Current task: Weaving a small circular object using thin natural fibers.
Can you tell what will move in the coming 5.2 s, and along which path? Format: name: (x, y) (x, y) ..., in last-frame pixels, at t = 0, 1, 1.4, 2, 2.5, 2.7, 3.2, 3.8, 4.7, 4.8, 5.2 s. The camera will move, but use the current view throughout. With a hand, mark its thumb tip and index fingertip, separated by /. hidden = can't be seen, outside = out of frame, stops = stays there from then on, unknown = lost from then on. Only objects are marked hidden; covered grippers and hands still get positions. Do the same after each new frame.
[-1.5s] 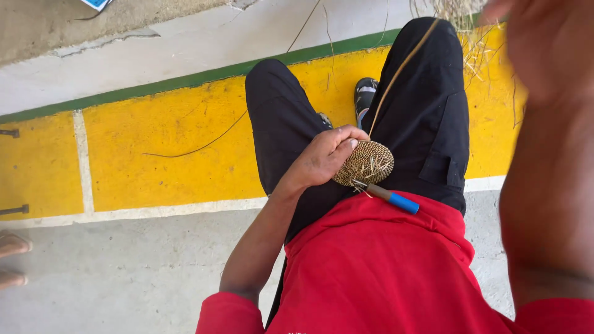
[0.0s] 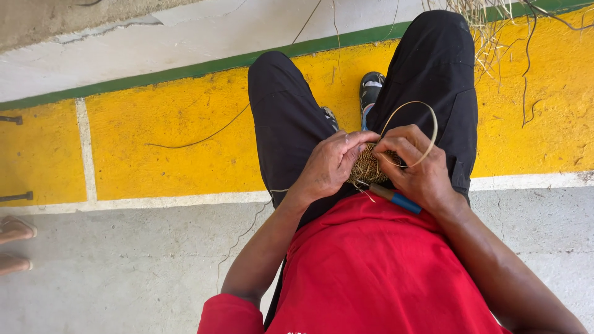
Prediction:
small round woven disc: (367, 164) (377, 175) (374, 160) (376, 158) (380, 162) (379, 162) (379, 162) (375, 161) stops
flat pale weaving strip: (425, 105) (398, 235) (381, 106) (384, 90) (379, 148) (379, 108) (354, 96) (376, 88) (414, 73) (414, 74) (418, 90)
long thin wavy fiber: (251, 225) (249, 220) (248, 225) (246, 217) (262, 215) (261, 219) (259, 216) (254, 221) (246, 228) stops
left hand: (363, 146)/(375, 136) (367, 164)/(366, 159) (365, 140)/(369, 135) (367, 144)/(375, 138) (369, 144)/(378, 137) (369, 145)/(378, 138) (367, 144)/(376, 137) (364, 136)/(369, 135) (367, 138)/(375, 132) stops
right hand: (377, 156)/(380, 147) (380, 163)/(373, 159) (401, 98)/(400, 93) (387, 131)/(383, 129) (375, 115)/(383, 117) (386, 56)/(399, 74) (375, 95)/(391, 112) unknown

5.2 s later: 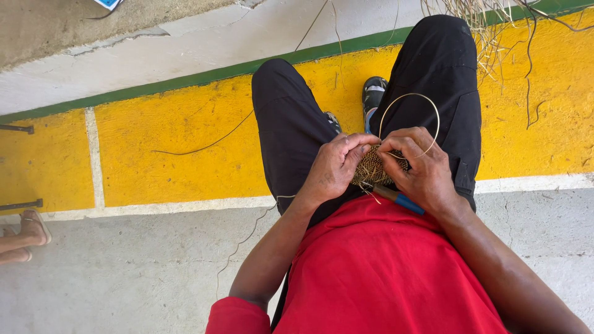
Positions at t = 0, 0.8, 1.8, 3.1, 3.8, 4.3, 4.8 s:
flat pale weaving strip: (419, 95) (419, 150) (392, 144) (418, 154) (390, 90) (412, 83) (412, 86)
left hand: (368, 146)/(376, 139) (366, 164)/(373, 146) (368, 162)/(372, 156) (372, 153)/(383, 146) (373, 150)/(373, 141) stops
right hand: (382, 156)/(386, 148) (391, 166)/(389, 156) (386, 150)/(379, 138) (382, 130)/(380, 129) (409, 15)/(408, 35) (398, 151)/(403, 135) (391, 148)/(397, 141)

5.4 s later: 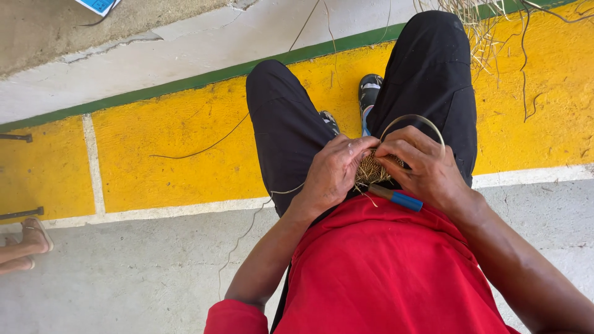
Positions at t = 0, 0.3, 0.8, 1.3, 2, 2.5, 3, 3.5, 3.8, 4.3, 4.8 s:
small round woven disc: (372, 168) (368, 171) (382, 176) (380, 179) (377, 167) (384, 174) (382, 169) (385, 163) (370, 158) (375, 163) (374, 165)
flat pale weaving strip: (420, 117) (426, 131) (423, 176) (379, 138) (387, 108) (377, 141) (412, 143) (372, 100) (352, 84) (362, 79) (362, 83)
long thin wavy fiber: (249, 228) (245, 219) (245, 217) (240, 226) (248, 217) (254, 220) (254, 223) (255, 216) (252, 224) (253, 224) (256, 227)
left hand: (362, 155)/(374, 138) (361, 158)/(376, 142) (364, 173)/(374, 155) (373, 173)/(366, 165) (371, 154)/(373, 147) (372, 157)/(384, 151) (372, 150)/(381, 144) (373, 147)/(381, 141) (360, 134)/(367, 123) (360, 140)/(366, 133) (359, 145)/(362, 133)
right hand: (380, 163)/(380, 152) (375, 165)/(380, 157) (391, 154)/(385, 145) (396, 126)/(396, 122) (389, 142)/(394, 155) (381, 111)/(395, 122) (381, 131)/(386, 135) (368, 61)/(383, 72) (389, 157)/(390, 159) outside (353, 301)/(344, 297)

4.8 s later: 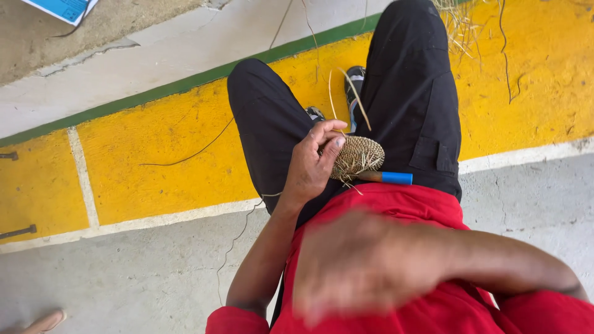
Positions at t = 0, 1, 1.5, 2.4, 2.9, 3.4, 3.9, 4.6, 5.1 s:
small round woven disc: (358, 158) (344, 175) (346, 176) (350, 180) (356, 166) (361, 166) (359, 158) (358, 158) (355, 162)
flat pale weaving strip: (340, 76) (368, 99) (386, 102) (382, 129) (375, 71) (403, 136) (380, 64) (396, 87) (395, 97)
long thin wavy fiber: (243, 228) (187, 198) (176, 178) (201, 206) (192, 208) (197, 210) (199, 208) (195, 204) (196, 204)
left hand: (342, 138)/(344, 126) (316, 174)/(312, 172) (326, 167)/(327, 161) (335, 188)/(335, 183) (347, 158)/(351, 150) (350, 149)/(350, 146) (348, 139)/(358, 129) (344, 147)/(359, 129) (345, 151)/(356, 134)
right hand: (339, 295)/(330, 292) (378, 177)/(363, 168) (388, 182)/(355, 172) (376, 187)/(369, 183) (374, 140)/(370, 136) (368, 116)/(368, 119) (391, 141)/(400, 130) (370, 141)/(374, 134) (367, 150)/(369, 144)

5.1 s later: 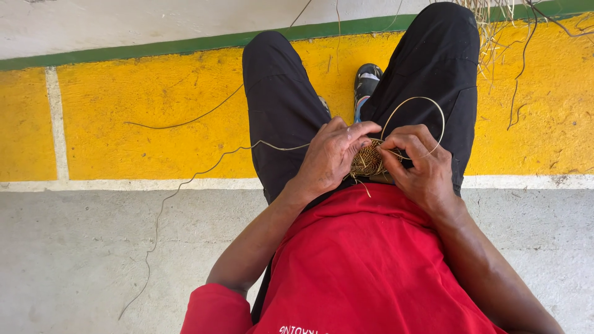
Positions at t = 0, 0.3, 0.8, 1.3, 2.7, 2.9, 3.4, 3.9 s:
small round woven disc: (368, 159) (366, 161) (380, 176) (386, 173) (376, 163) (376, 162) (375, 160) (373, 158)
flat pale weaving strip: (424, 97) (421, 99) (425, 197) (398, 160) (375, 139) (376, 118) (379, 79) (416, 64)
long thin wavy fiber: (193, 177) (191, 175) (197, 174) (192, 171) (195, 175) (199, 173) (189, 160) (186, 180)
left hand: (360, 146)/(376, 130) (369, 146)/(365, 140) (369, 178)/(364, 170) (373, 168)/(373, 164) (365, 148)/(381, 143) (367, 148)/(382, 142) (365, 145)/(379, 140) (361, 140)/(373, 134)
right hand: (383, 148)/(387, 142) (381, 151)/(385, 145) (390, 156)/(384, 147) (413, 117)/(414, 115) (389, 92)/(396, 105) (392, 50)/(397, 67) outside (403, 142)/(411, 132)

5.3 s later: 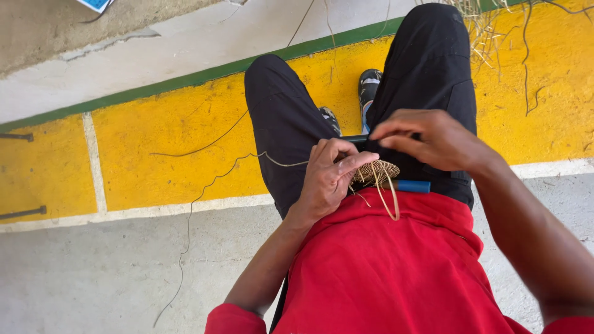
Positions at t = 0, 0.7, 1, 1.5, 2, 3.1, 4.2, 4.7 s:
flat pale weaving strip: (392, 199) (374, 151) (373, 126) (390, 125) (395, 104) (400, 146) (381, 170) (369, 107)
left hand: (355, 166)/(376, 155) (363, 152)/(375, 146) (366, 155)/(377, 152) (367, 146)/(373, 142) (364, 145)/(372, 137) (360, 148)/(370, 141) (368, 153)/(377, 149) (366, 151)/(376, 146)
right hand: (387, 148)/(376, 141) (375, 132)/(372, 129) (374, 71)/(392, 88) (439, 90)/(425, 92) (388, 152)/(389, 146) (374, 157)/(375, 149) (374, 120)/(386, 127) (364, 7)/(378, 27)

